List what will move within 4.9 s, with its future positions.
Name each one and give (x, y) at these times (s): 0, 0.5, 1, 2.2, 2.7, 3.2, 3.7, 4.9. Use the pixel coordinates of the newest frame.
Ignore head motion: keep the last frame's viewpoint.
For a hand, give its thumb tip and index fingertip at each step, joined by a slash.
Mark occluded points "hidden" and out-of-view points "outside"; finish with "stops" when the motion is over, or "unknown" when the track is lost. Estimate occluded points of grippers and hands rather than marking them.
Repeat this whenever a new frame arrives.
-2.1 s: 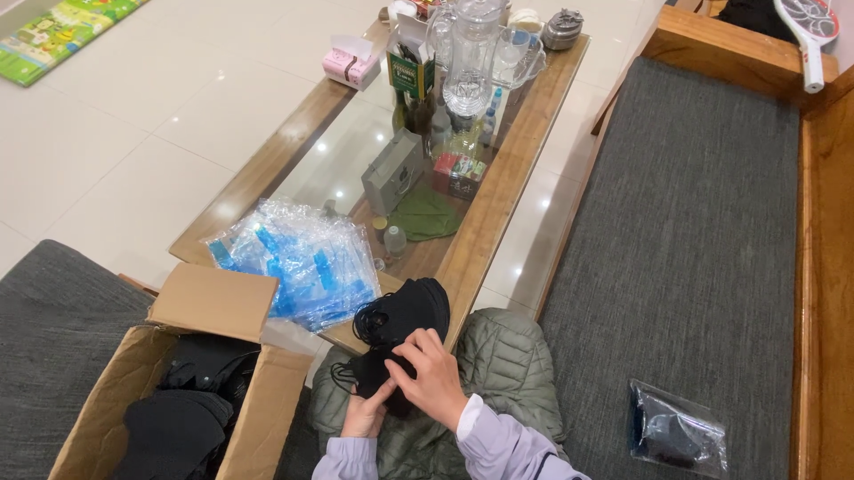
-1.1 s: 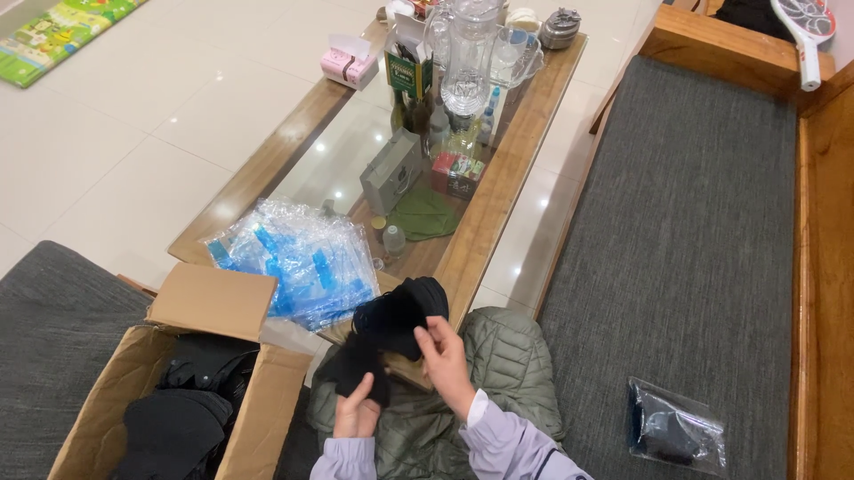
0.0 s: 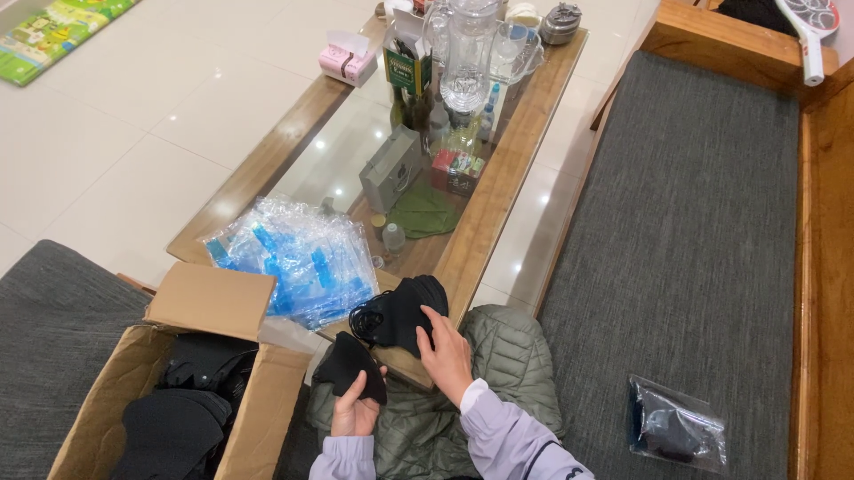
small stack of black face masks: (351, 365) (350, 365) (355, 364) (369, 371) (362, 367) (359, 367) (357, 367) (351, 365)
black face mask: hidden hidden hidden hidden hidden hidden (369, 354) (404, 319)
left hand: (362, 375)/(366, 357) (357, 371)/(369, 362) (365, 371)/(370, 355) (387, 380)/(385, 363) (378, 375)/(376, 359) (378, 375)/(375, 357) (383, 381)/(375, 352) (364, 374)/(371, 355)
right hand: (421, 332)/(424, 307) (421, 332)/(423, 309) (414, 332)/(414, 313) (387, 361)/(385, 351) (388, 367)/(391, 357) (387, 370)/(387, 364) (394, 362)/(391, 350) (424, 321)/(429, 305)

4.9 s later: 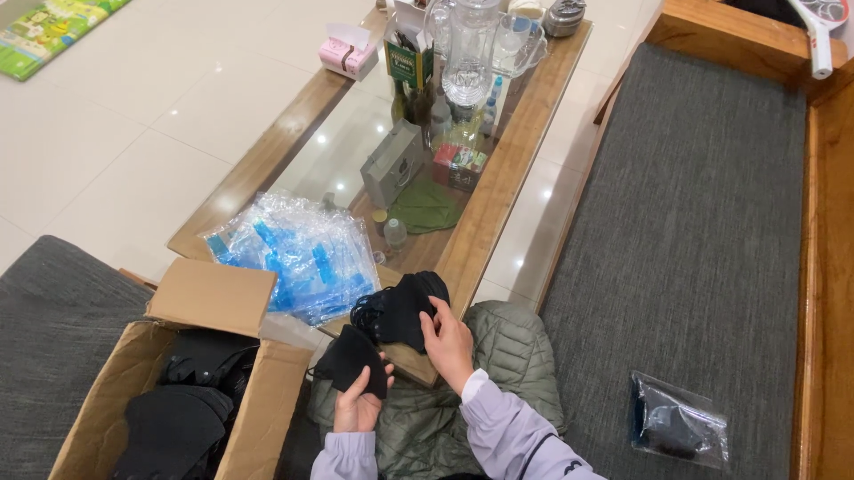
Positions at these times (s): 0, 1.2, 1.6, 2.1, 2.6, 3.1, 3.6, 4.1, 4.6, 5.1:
left hand: (365, 370)/(372, 351) (371, 369)/(375, 347) (371, 369)/(375, 348) (369, 368)/(376, 350) (372, 370)/(376, 350) (373, 371)/(374, 351) (377, 374)/(366, 346) (377, 374)/(370, 351) (380, 374)/(368, 346) (376, 374)/(382, 374)
right hand: (425, 317)/(430, 301) (423, 323)/(427, 297) (423, 322)/(428, 297) (423, 323)/(428, 297) (424, 323)/(428, 296) (424, 323)/(428, 296) (393, 353)/(392, 336) (384, 374)/(389, 368) (391, 367)/(393, 360) (398, 359)/(395, 354)

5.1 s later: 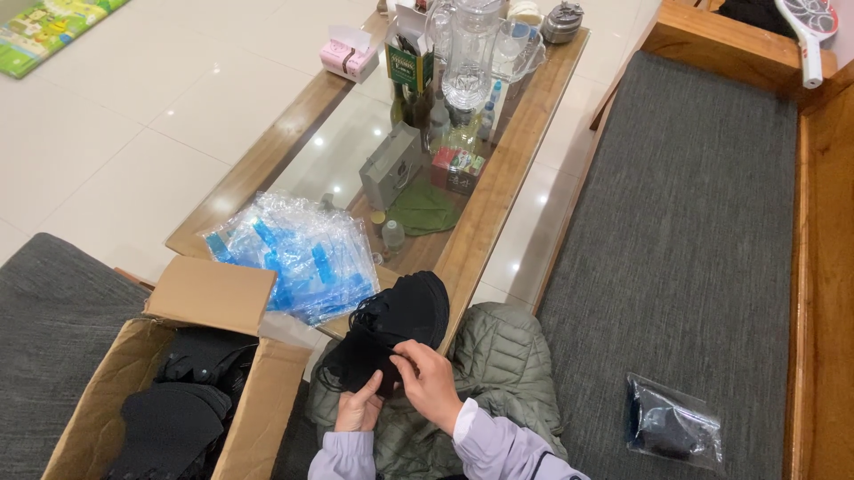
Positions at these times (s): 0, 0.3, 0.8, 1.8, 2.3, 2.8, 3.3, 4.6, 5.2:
black face mask: (368, 353) (387, 323) (401, 316) (403, 316) (403, 316) (403, 316) (403, 316) hidden hidden
left hand: (374, 375)/(381, 375) (368, 372)/(370, 354) (365, 371)/(376, 359) (363, 368)/(380, 358) (366, 368)/(380, 358) (368, 371)/(381, 363) (373, 372)/(367, 351) (365, 368)/(362, 357) (364, 370)/(379, 362)
right hand: (397, 360)/(395, 355) (413, 335)/(414, 327) (426, 323)/(428, 310) (420, 326)/(430, 300) (421, 326)/(431, 300) (421, 326)/(434, 299) (386, 375)/(383, 357) (422, 330)/(419, 324) (421, 330)/(431, 298)

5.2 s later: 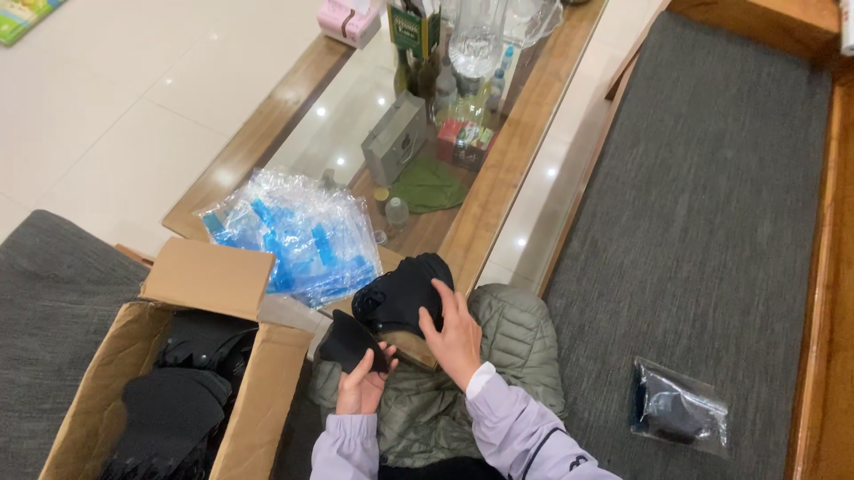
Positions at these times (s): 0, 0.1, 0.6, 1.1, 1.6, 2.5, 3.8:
small stack of black face masks: (351, 343) (351, 342) (353, 343) (357, 344) (359, 344) (361, 344) (406, 303)
left hand: (368, 352)/(383, 344) (370, 353)/(383, 345) (364, 351)/(383, 343) (373, 356)/(375, 339) (373, 357)/(370, 341) (376, 358)/(377, 344) (367, 355)/(364, 346)
right hand: (425, 313)/(435, 282) (422, 317)/(430, 288) (420, 319)/(429, 290) (420, 317)/(430, 289) (420, 318)/(429, 289) (384, 364)/(386, 349) (423, 315)/(440, 282)

